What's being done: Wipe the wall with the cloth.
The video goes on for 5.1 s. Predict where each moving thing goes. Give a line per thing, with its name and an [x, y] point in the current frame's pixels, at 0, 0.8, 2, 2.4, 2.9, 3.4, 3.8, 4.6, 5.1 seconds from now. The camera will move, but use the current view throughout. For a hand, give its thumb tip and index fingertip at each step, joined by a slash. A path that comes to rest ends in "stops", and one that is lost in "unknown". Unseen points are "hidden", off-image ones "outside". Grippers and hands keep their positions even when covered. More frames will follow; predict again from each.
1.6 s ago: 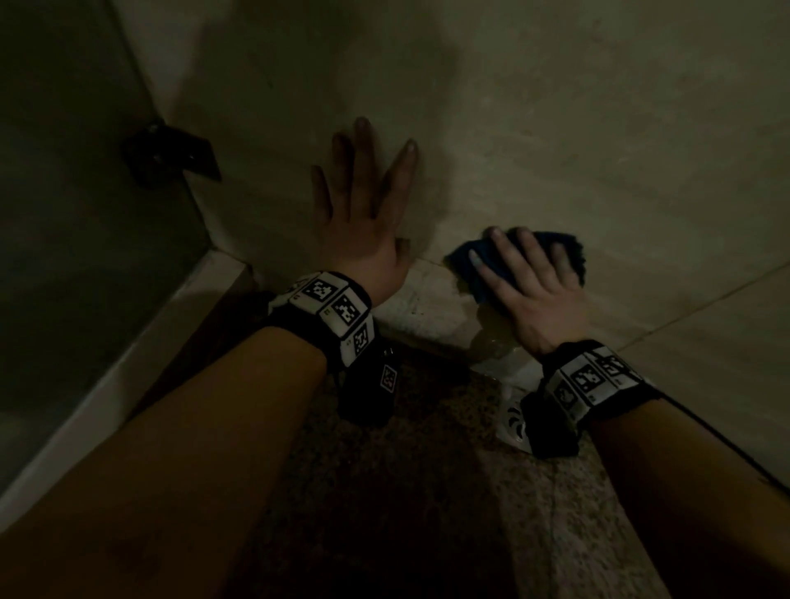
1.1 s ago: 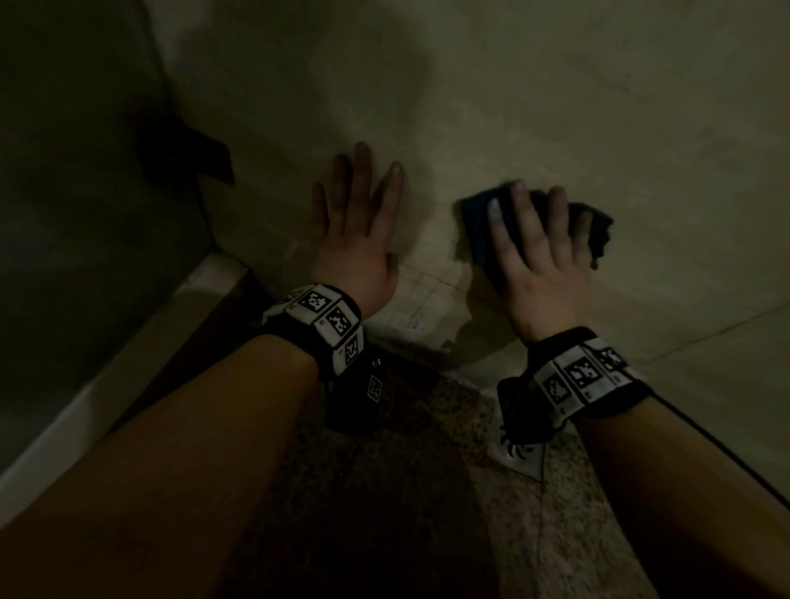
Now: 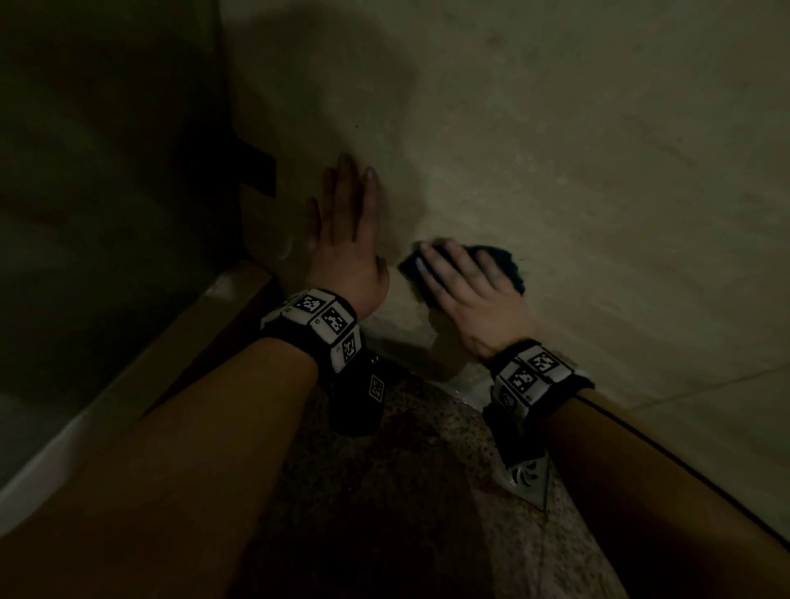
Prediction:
blue cleaning cloth: [462, 270] [450, 199] [371, 210] [509, 71] [546, 214] [766, 88] [647, 230] [758, 276] [683, 315]
left hand: [377, 258]/[366, 174] [371, 257]/[353, 174] [299, 243]/[268, 167] [394, 190]/[362, 79] [440, 190]/[429, 67] [476, 204]/[487, 75] [502, 234]/[524, 115] [530, 265]/[562, 160] [505, 288]/[554, 206]
right hand: [450, 285]/[425, 251] [432, 221]/[417, 170] [365, 232]/[347, 207] [513, 91]/[492, 2] [538, 233]/[506, 186] [744, 109]/outside [636, 254]/[637, 186] [744, 282]/outside [648, 324]/[693, 281]

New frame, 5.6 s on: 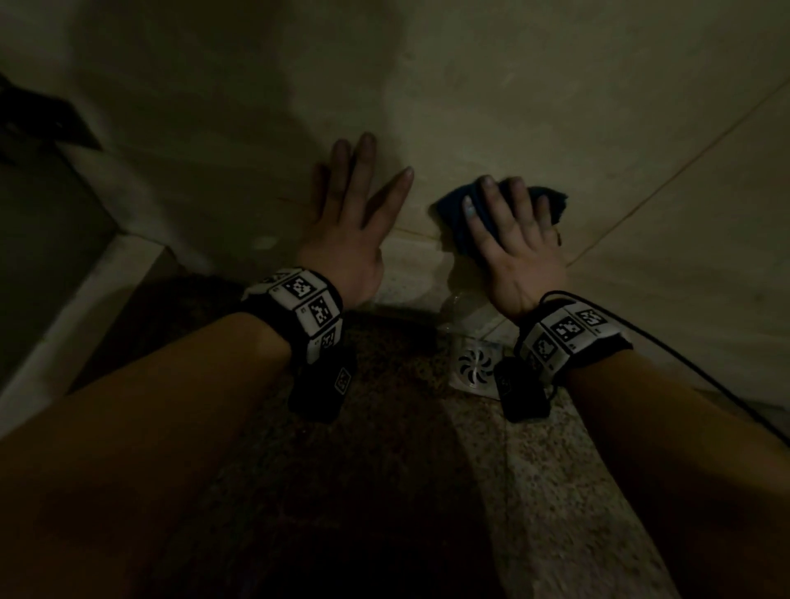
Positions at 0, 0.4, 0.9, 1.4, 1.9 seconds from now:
blue cleaning cloth: [499, 217] [496, 219] [497, 214] [477, 243] [466, 292]
left hand: [372, 249]/[401, 165] [373, 255]/[404, 169] [379, 262]/[393, 205] [349, 262]/[389, 185] [359, 262]/[393, 195]
right hand: [487, 240]/[476, 191] [456, 259]/[470, 197] [493, 244]/[473, 195] [480, 267]/[440, 233] [432, 327]/[403, 301]

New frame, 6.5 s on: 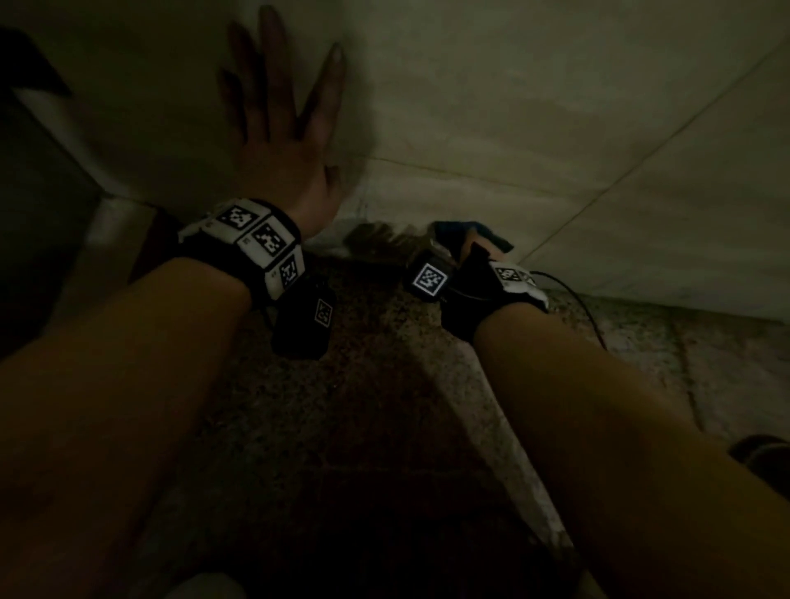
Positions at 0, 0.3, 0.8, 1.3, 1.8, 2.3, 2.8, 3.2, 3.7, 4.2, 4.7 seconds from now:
blue cleaning cloth: hidden hidden hidden [372, 204] [366, 221] [331, 233] [334, 207] [318, 210] [316, 225] [317, 228] [320, 181]

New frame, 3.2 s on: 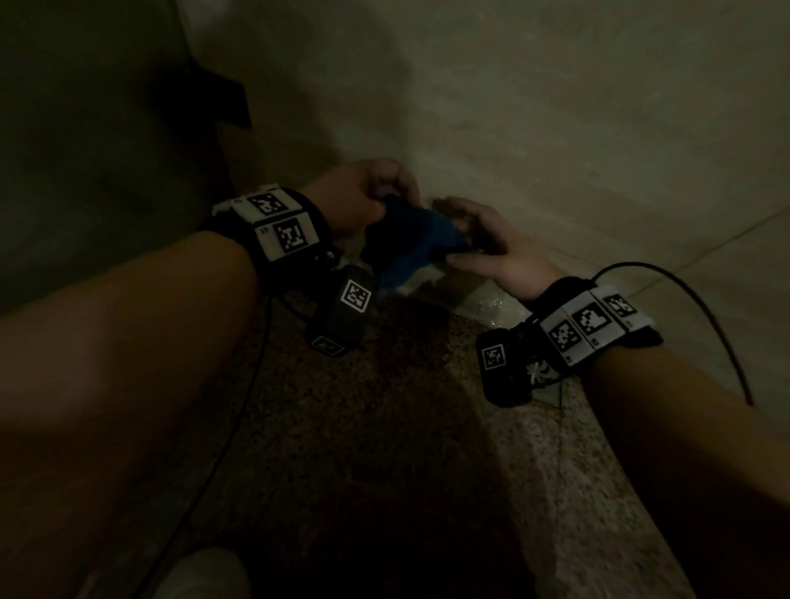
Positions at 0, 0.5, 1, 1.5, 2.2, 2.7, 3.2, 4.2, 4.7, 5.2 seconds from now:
blue cleaning cloth: [411, 242] [402, 255] [399, 258] [411, 222] [413, 200] [436, 224] [407, 203] [384, 200] [415, 223] [409, 222]
left hand: [381, 223]/[431, 204] [386, 213]/[408, 205] [370, 228]/[372, 213] [387, 208]/[396, 221] [384, 198]/[401, 193] [328, 163]/[343, 72] [346, 137]/[342, 42] [352, 138]/[342, 41] [295, 157]/[334, 86] [283, 174]/[333, 107]
right hand: [441, 257]/[441, 208] [421, 248]/[415, 235] [416, 246]/[416, 229] [432, 217]/[432, 200] [412, 261]/[397, 246] [459, 267]/[452, 251] [413, 237]/[369, 221] [396, 232]/[355, 212] [457, 242]/[431, 240] [420, 255]/[399, 235]

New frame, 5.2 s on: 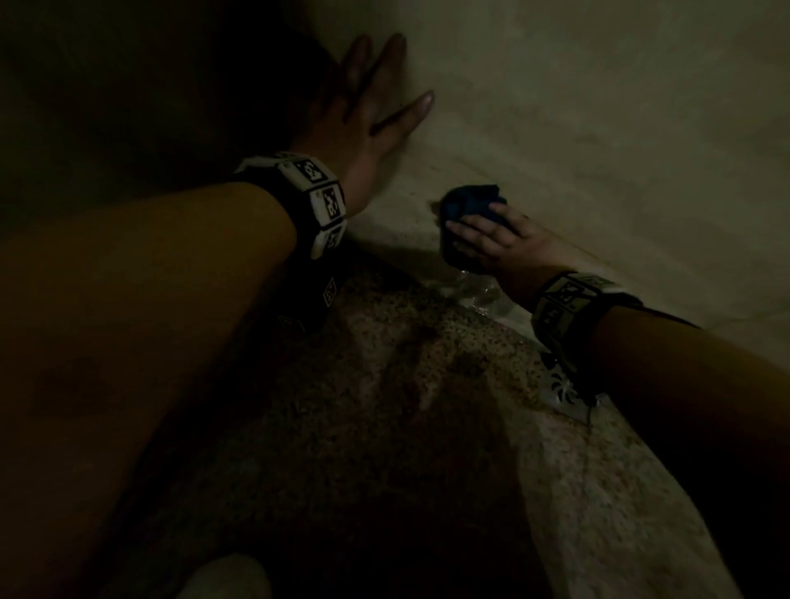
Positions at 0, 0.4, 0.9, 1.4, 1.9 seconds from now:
blue cleaning cloth: [473, 226] [470, 225] [412, 204] [350, 182] [385, 196]
left hand: [353, 160]/[431, 95] [358, 149]/[415, 79] [323, 172]/[337, 101] [322, 168]/[331, 103] [332, 174]/[343, 94]

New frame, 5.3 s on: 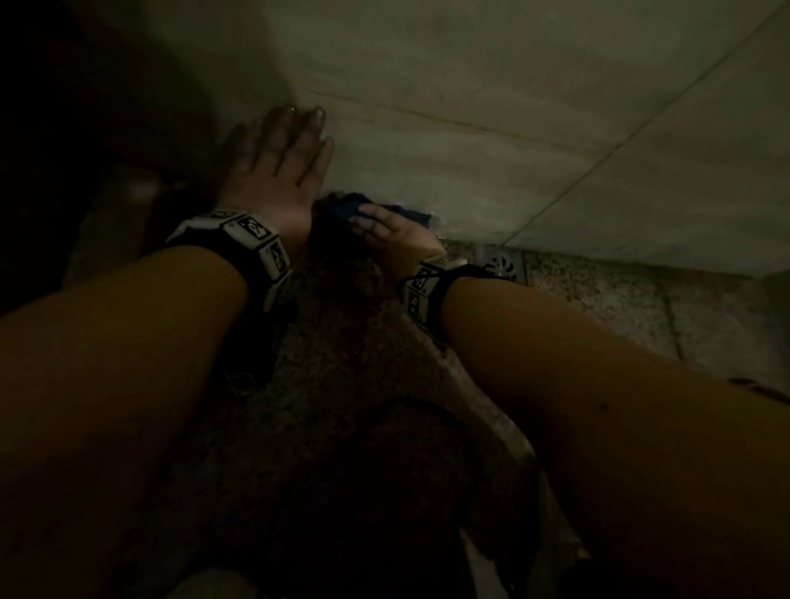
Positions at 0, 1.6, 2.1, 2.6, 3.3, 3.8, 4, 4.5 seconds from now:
blue cleaning cloth: [364, 220] [398, 213] hidden hidden [548, 168] outside outside outside
left hand: [310, 187]/[327, 131] [371, 192]/[386, 151] unknown
right hand: [377, 243]/[356, 214] [409, 231]/[380, 204] unknown

